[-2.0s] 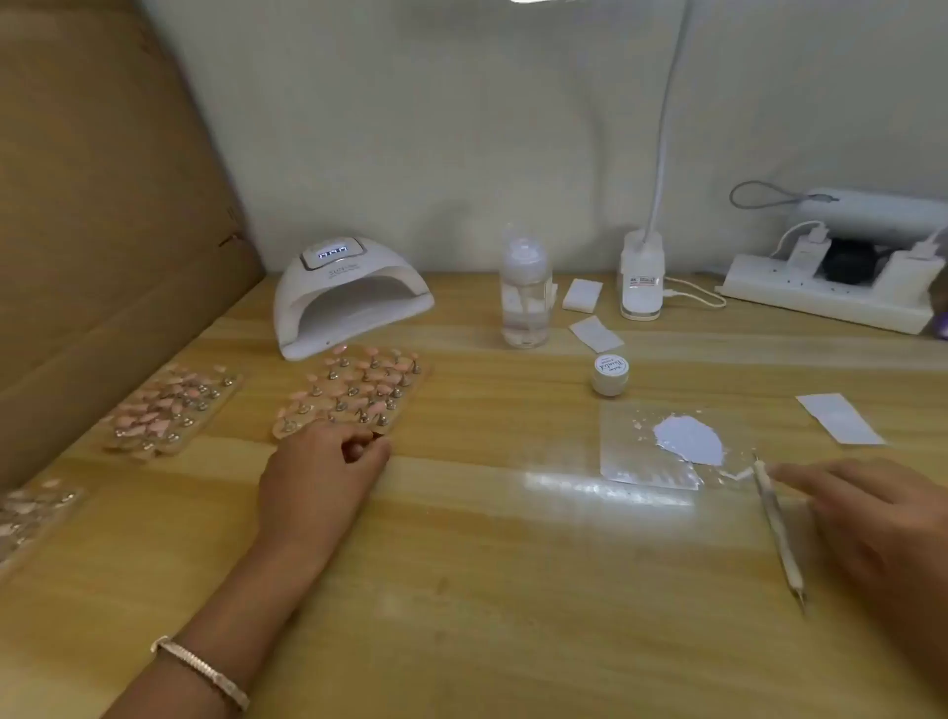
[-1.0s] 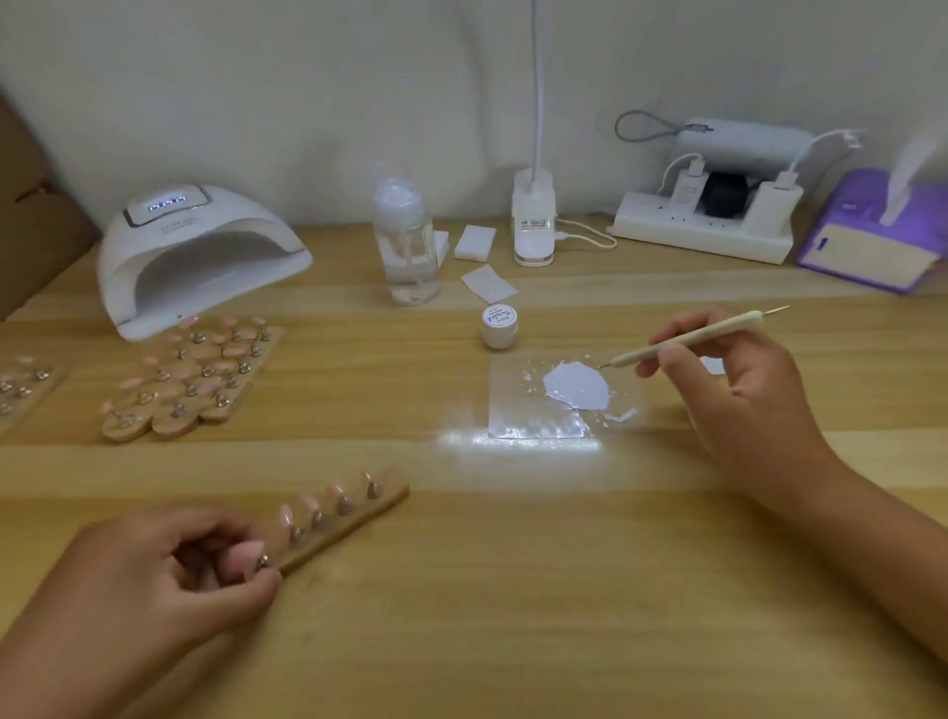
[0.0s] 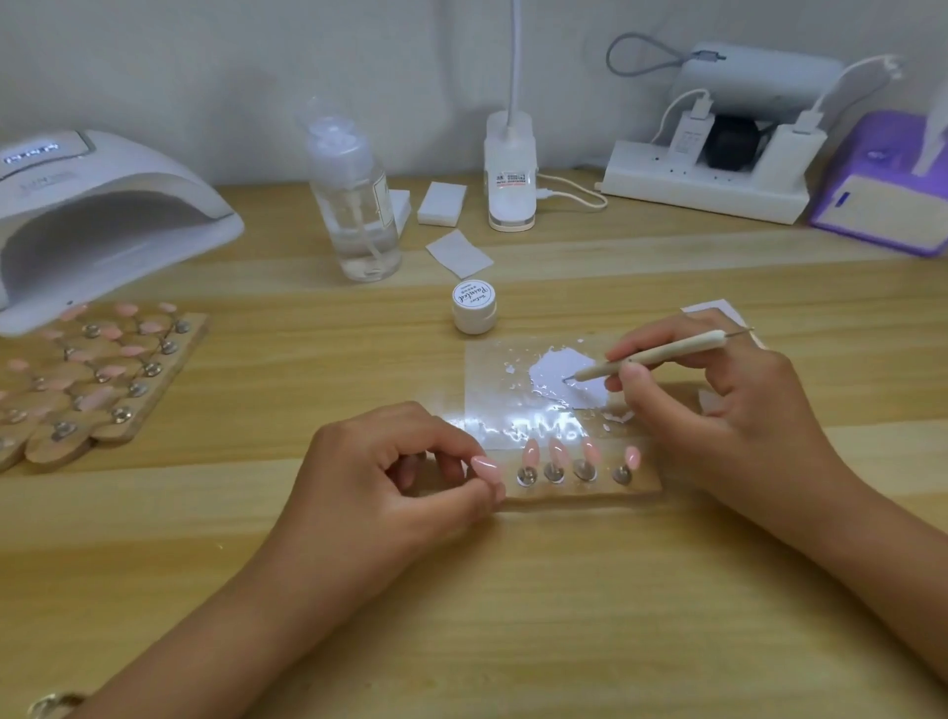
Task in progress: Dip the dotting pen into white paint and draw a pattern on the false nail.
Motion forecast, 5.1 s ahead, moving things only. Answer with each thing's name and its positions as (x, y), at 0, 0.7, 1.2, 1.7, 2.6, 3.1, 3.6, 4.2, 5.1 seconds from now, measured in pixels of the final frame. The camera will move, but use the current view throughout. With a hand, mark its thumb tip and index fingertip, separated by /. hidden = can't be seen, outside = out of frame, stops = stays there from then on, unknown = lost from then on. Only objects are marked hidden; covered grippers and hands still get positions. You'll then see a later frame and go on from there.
white dotting pen: (659, 354) (657, 358) (658, 352) (661, 351) (858, 470) (815, 547) (877, 541) (837, 536) (816, 530)
pink false nail on metal stand: (486, 470) (489, 469) (489, 468) (490, 469) (576, 530) (590, 540) (590, 529) (614, 554) (615, 561)
left hand: (501, 490)/(489, 489) (503, 486)/(511, 484) (500, 478)/(513, 465) (505, 481)/(509, 483) (597, 566)/(593, 548) (600, 557)/(606, 556) (575, 537)/(619, 576) (599, 558)/(627, 573) (599, 558)/(640, 579)
right hand: (627, 371)/(613, 361) (622, 374)/(609, 363) (627, 367)/(610, 360) (629, 363)/(612, 358) (695, 403)/(687, 489) (678, 441)/(699, 550) (756, 413)/(736, 514) (665, 443)/(700, 545) (653, 445)/(685, 537)

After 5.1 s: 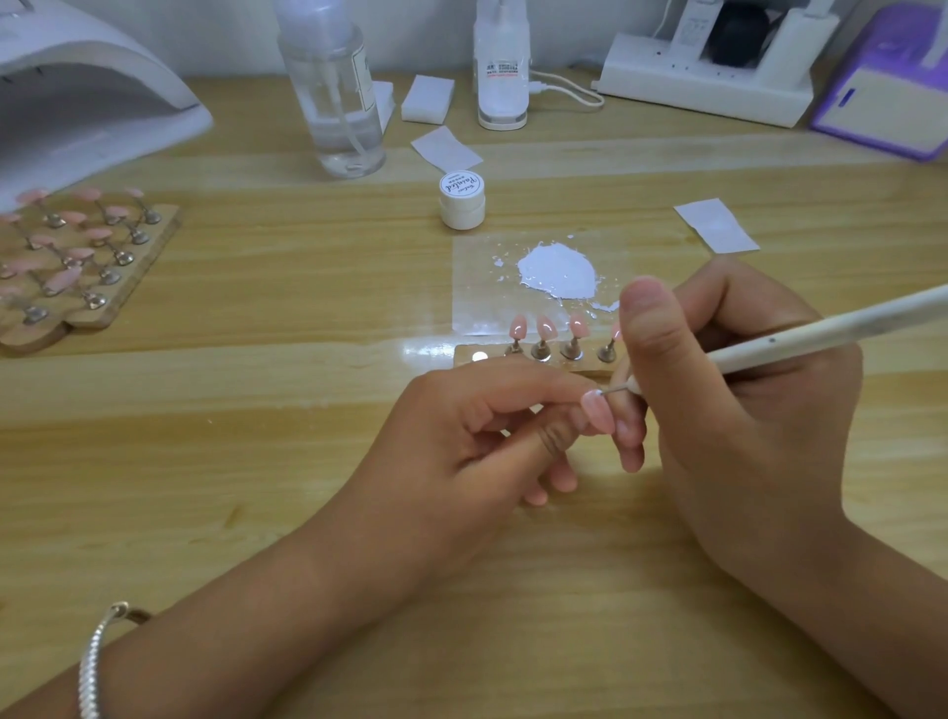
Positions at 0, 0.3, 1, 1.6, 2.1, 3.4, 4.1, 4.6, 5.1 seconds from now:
white dotting pen: (792, 342) (789, 339) (791, 339) (925, 228) (622, 181) (784, 330) (771, 335) stops
pink false nail on metal stand: (597, 411) (597, 410) (596, 410) (590, 408) (593, 409) (582, 401) stops
left hand: (582, 409)/(620, 425) (593, 408)/(629, 424) (576, 413)/(609, 419) (571, 408)/(597, 428) (576, 411)/(608, 429) (564, 399)/(588, 419) (568, 399)/(592, 421) (568, 404)/(593, 420) (568, 406)/(593, 419)
right hand: (640, 281)/(666, 370) (637, 281)/(668, 374) (638, 279)/(669, 374) (815, 101)/(805, 236) (547, 189)/(580, 244) (615, 271)/(652, 367) (616, 275)/(641, 371) (609, 286)/(637, 374) (613, 282)/(642, 377)

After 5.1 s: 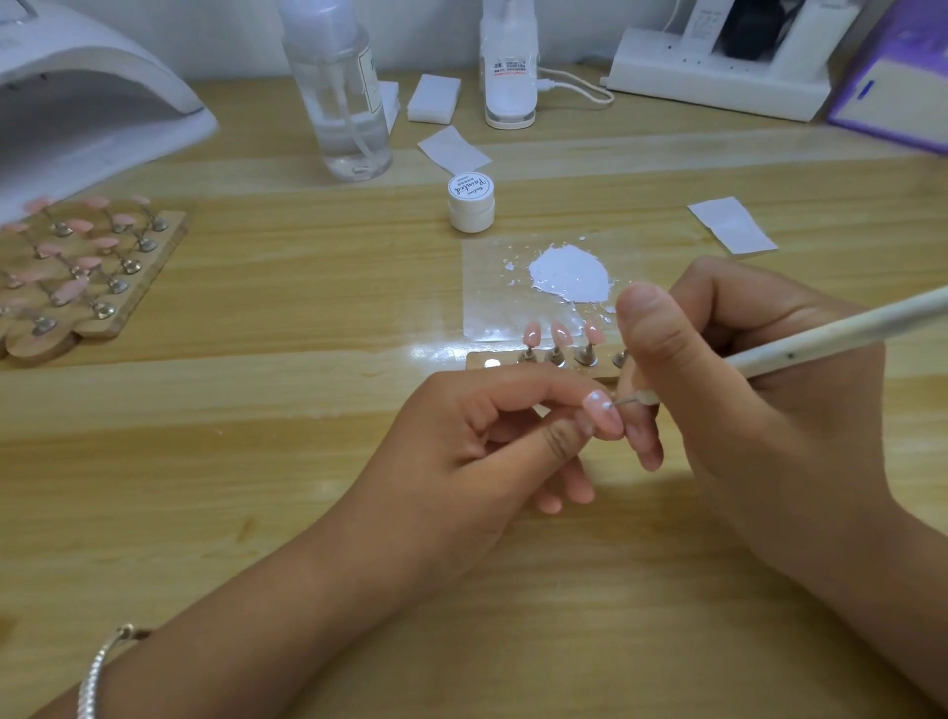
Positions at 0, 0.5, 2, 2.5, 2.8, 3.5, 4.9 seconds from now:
white dotting pen: (807, 345) (935, 161) hidden hidden hidden hidden (874, 287)
pink false nail on metal stand: (601, 411) (600, 411) hidden hidden hidden hidden (507, 342)
right hand: (635, 292)/(664, 388) (807, 25)/(763, 184) unknown

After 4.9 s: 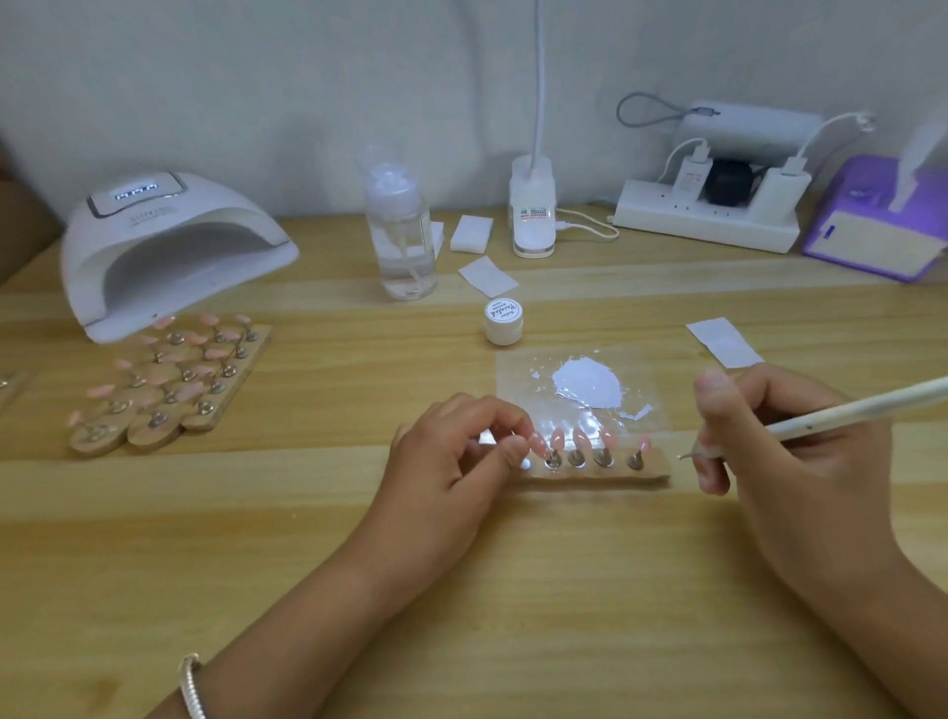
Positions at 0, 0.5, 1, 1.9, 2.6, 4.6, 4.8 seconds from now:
white dotting pen: (822, 420) (813, 423) (810, 421) (768, 333) (635, 316) hidden hidden
pink false nail on metal stand: (557, 443) (557, 443) (557, 443) (557, 443) (557, 443) (592, 463) (593, 463)
left hand: (528, 439)/(543, 450) (533, 449)/(545, 461) (535, 446)/(540, 458) (537, 462)/(540, 470) (567, 454)/(570, 434) (602, 474)/(608, 461) (603, 475)/(609, 462)
right hand: (714, 377)/(726, 462) (699, 386)/(717, 466) (690, 391)/(712, 468) (672, 289)/(659, 355) (577, 320)/(606, 360) unknown

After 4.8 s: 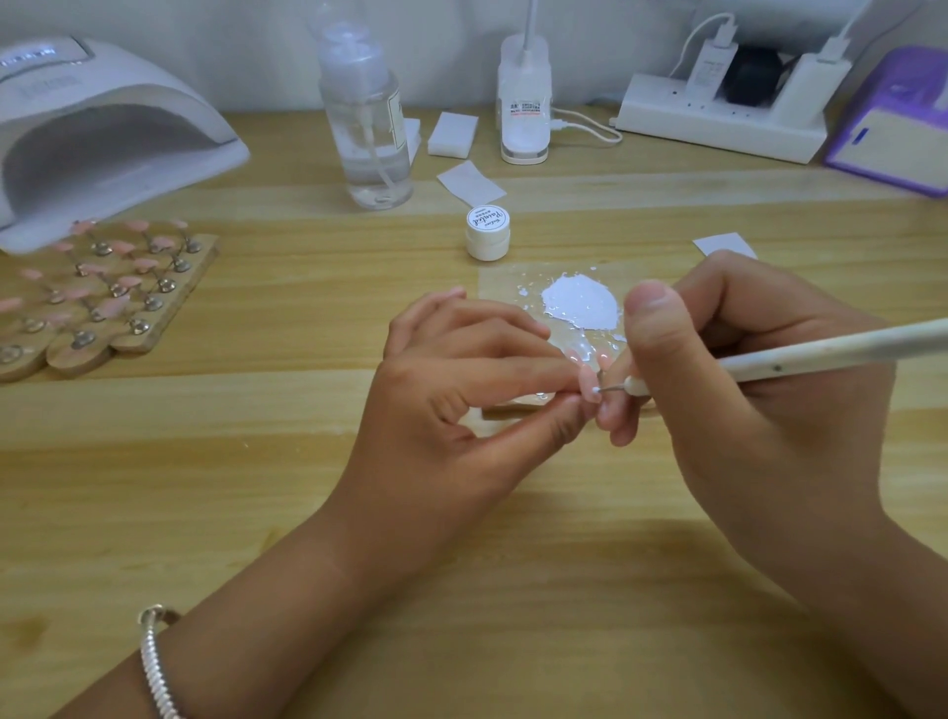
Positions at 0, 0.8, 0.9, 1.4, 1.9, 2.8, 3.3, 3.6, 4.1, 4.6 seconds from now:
white dotting pen: hidden (877, 309) (924, 266) (663, 202) (827, 182) (790, 337) (789, 338) (791, 337) (868, 221) (649, 216)
pink false nail on metal stand: (588, 383) (583, 381) (579, 376) (559, 359) (562, 362) (590, 389) (589, 388) (589, 388) (580, 381) (571, 373)
left hand: (601, 394)/(610, 378) (593, 389)/(600, 375) (589, 386)/(597, 370) (570, 359)/(574, 351) (575, 361)/(579, 352) (591, 392)/(602, 373) (588, 392)/(599, 377) (588, 390)/(599, 375) (589, 384)/(595, 371) (574, 372)/(587, 363)

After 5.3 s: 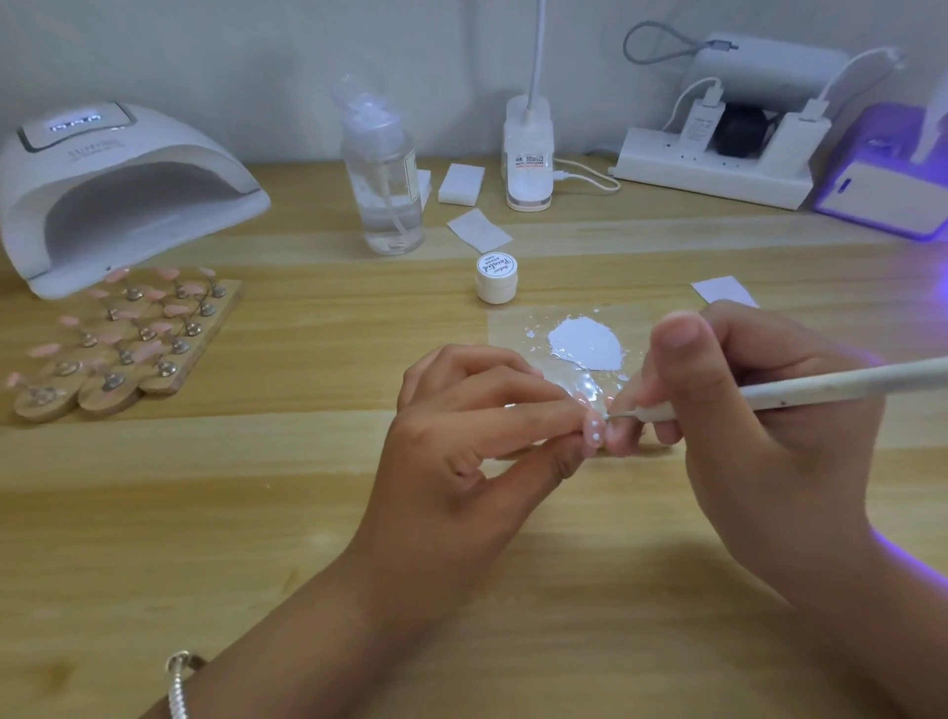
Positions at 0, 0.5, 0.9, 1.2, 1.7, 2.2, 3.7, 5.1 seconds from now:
white dotting pen: (792, 391) (784, 388) (781, 389) (818, 359) (857, 336) (803, 357) (819, 396) (802, 279)
pink false nail on metal stand: (594, 430) (596, 433) (597, 434) (593, 427) (587, 420) (555, 391) (539, 399) (437, 371)
left hand: (597, 431)/(605, 417) (595, 427)/(610, 419) (595, 431)/(604, 421) (597, 423)/(611, 411) (595, 418)/(595, 404) (569, 402)/(567, 395) (560, 406)/(538, 403) (480, 387)/(471, 351)
right hand: (667, 312)/(650, 402) (639, 321)/(640, 403) (634, 322)/(639, 406) (694, 275)/(687, 377) (747, 246)/(734, 356) (679, 278)/(645, 320) (735, 393)/(742, 393) (749, 292)/(745, 264)

